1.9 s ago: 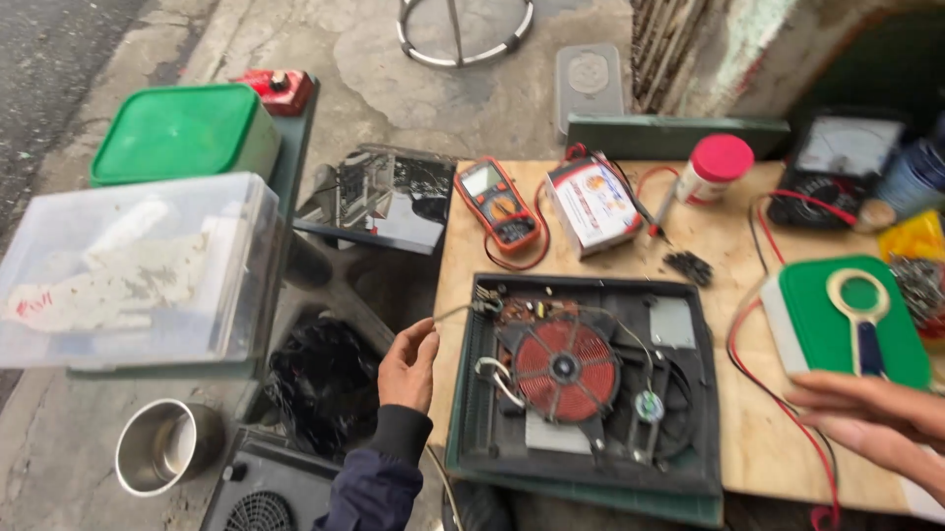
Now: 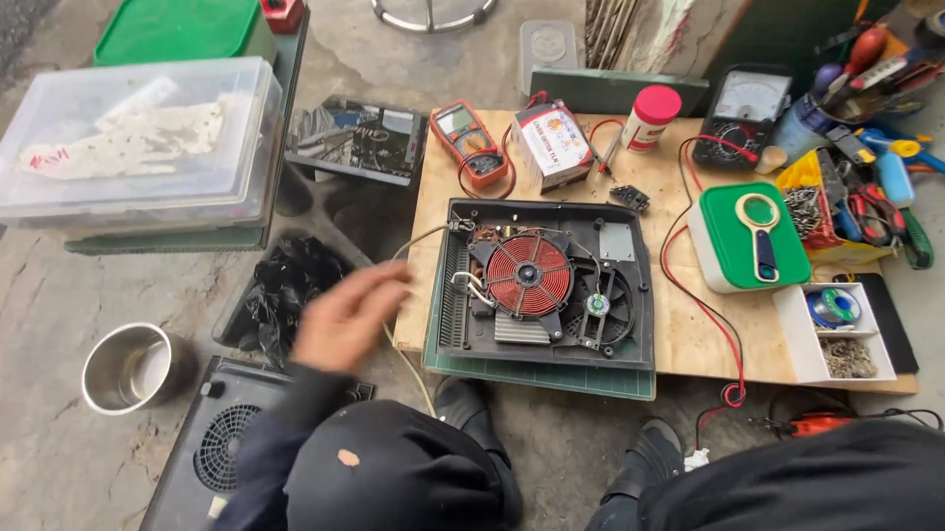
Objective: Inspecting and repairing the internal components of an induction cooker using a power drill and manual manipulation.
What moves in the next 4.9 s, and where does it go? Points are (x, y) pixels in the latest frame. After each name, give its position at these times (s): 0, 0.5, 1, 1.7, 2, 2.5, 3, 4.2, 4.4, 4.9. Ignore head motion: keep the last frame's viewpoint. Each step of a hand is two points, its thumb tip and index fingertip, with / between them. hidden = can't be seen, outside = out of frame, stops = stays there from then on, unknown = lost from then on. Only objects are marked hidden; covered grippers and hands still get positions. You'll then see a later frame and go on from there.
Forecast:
yellow cordless drill: hidden (745, 342) (696, 358) (674, 349) (619, 325) (608, 327) (610, 325) (638, 197) (643, 199) (646, 196)
left hand: (400, 294)/(404, 270) (527, 355)/(526, 346) (550, 354)/(542, 347) (553, 351)/(544, 346) (555, 350)/(548, 344) (555, 354)/(546, 346) (552, 349)/(549, 341) (557, 276)/(558, 273) (553, 257)/(552, 254) (559, 248)/(556, 242)

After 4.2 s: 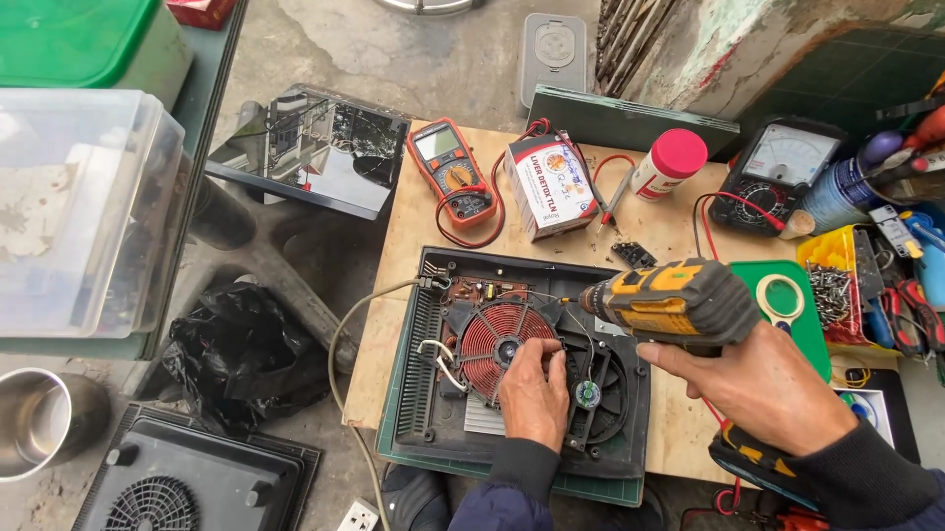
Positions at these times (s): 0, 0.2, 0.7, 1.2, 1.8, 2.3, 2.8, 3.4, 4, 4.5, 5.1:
yellow cordless drill: (672, 304) (677, 305) (682, 306) (649, 265) (754, 273) (869, 309) (630, 296) (504, 284) (498, 287) (477, 280) (785, 274)
left hand: (556, 355)/(556, 351) (552, 328)/(551, 323) (558, 308)/(554, 299) (562, 302)/(559, 304) (571, 297)/(560, 303) (605, 289)/(605, 273) (439, 316)/(444, 305) (445, 317)/(444, 298) (451, 318)/(445, 301) (454, 314)/(449, 305) (557, 305)/(554, 296)
right hand: (645, 355)/(649, 338) (646, 359)/(650, 339) (653, 354)/(645, 313) (634, 320)/(633, 286) (716, 326)/(703, 265) (817, 358)/(799, 322) (605, 364)/(585, 319) (491, 336)/(516, 317) (482, 337)/(503, 307) (473, 336)/(496, 288) (709, 345)/(721, 352)

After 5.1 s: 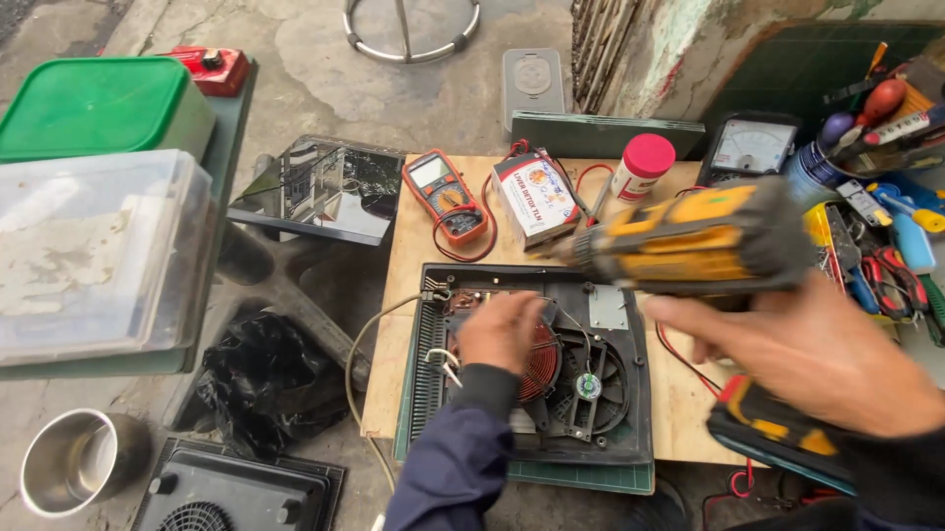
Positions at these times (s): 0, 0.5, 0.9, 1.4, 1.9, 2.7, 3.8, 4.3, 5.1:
yellow cordless drill: (697, 243) (797, 261) (772, 256) (748, 271) (725, 286) (483, 340) (463, 350) (487, 341) (456, 344)
left hand: (538, 306)/(534, 299) (512, 341)/(502, 321) (471, 410)/(465, 399) (455, 403)/(451, 390) (443, 378)/(448, 371) (459, 377)/(460, 378) (520, 404)/(456, 375) stops
right hand: (643, 313)/(659, 320) (747, 308)/(758, 315) (738, 300)/(759, 343) unknown

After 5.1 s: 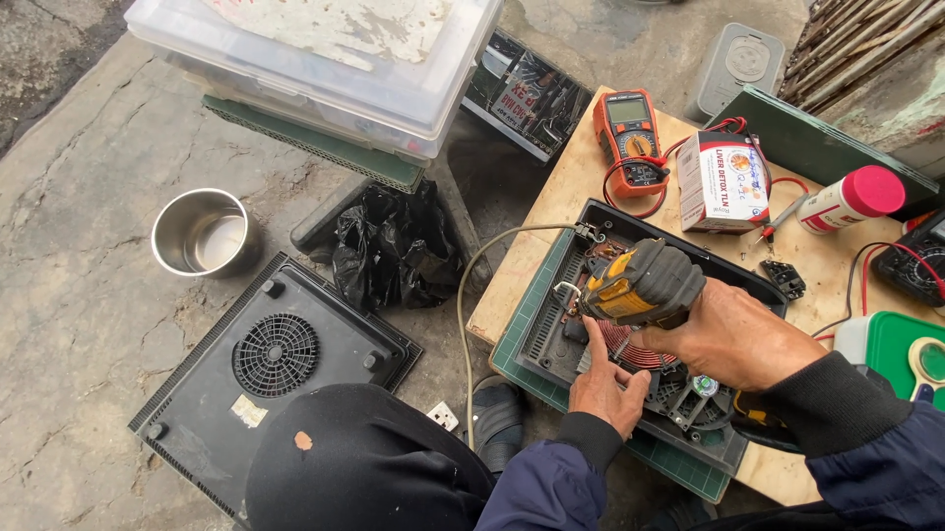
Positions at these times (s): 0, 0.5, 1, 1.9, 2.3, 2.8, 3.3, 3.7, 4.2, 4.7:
yellow cordless drill: (639, 285) (644, 287) (646, 283) (746, 314) outside outside outside outside outside outside
copper induction coil: (632, 339) (632, 339) (632, 339) (632, 339) (632, 339) (632, 339) (630, 310) (632, 307) (628, 303) (627, 282)
left hand: (644, 373)/(585, 317) (562, 327)/(558, 306) (558, 316)/(545, 305) unknown
right hand: (639, 338)/(626, 299) (631, 342)/(626, 301) (640, 329)/(661, 265) (746, 363)/(736, 293) outside outside outside outside outside outside

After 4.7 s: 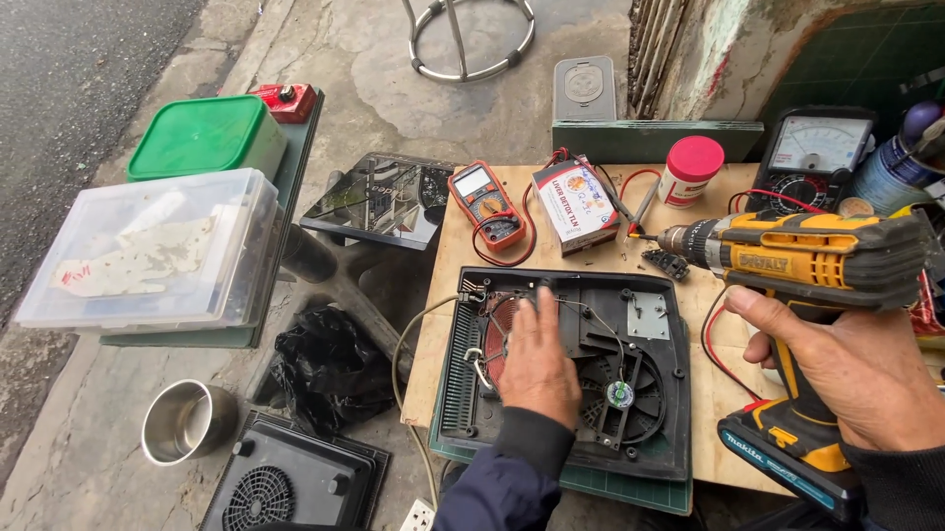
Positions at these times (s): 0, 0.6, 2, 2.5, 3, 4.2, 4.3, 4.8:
yellow cordless drill: (809, 258) (724, 283) (753, 271) (762, 269) (773, 268) (761, 265) (753, 260) (719, 268)
copper induction coil: (506, 339) (476, 346) (525, 400) (525, 400) (525, 400) (536, 390) (533, 383) (446, 369)
left hand: (550, 361)/(542, 294) (471, 388)/(464, 345) (536, 327)/(525, 334) (535, 319)/(528, 339) (514, 308)/(506, 295) (506, 439)/(505, 441) (495, 437)/(502, 432) (450, 432)/(474, 406)
right hand: (733, 289)/(746, 288) (670, 320)/(680, 334) (693, 301)/(700, 304) (698, 299)/(704, 301) (708, 300)/(717, 325) (711, 301)/(713, 299) (709, 300)/(708, 306) (666, 303)/(674, 311)

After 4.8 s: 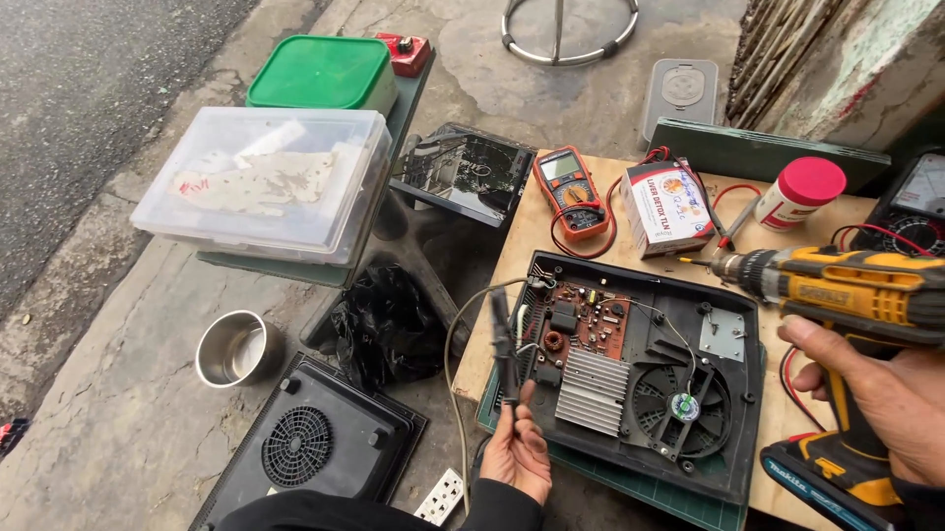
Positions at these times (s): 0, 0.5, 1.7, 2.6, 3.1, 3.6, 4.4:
yellow cordless drill: (859, 294) (813, 317) (619, 349) (625, 352) (590, 340) (582, 342) (596, 348)
copper induction coil: (503, 347) (479, 351) (489, 354) (489, 354) (493, 351) stops
right hand: (788, 320)/(789, 330) (736, 350)/(748, 367) (595, 398)/(603, 385) (665, 410)/(602, 397) (596, 393)/(580, 350) (576, 394)/(573, 351) (588, 400)/(587, 363)

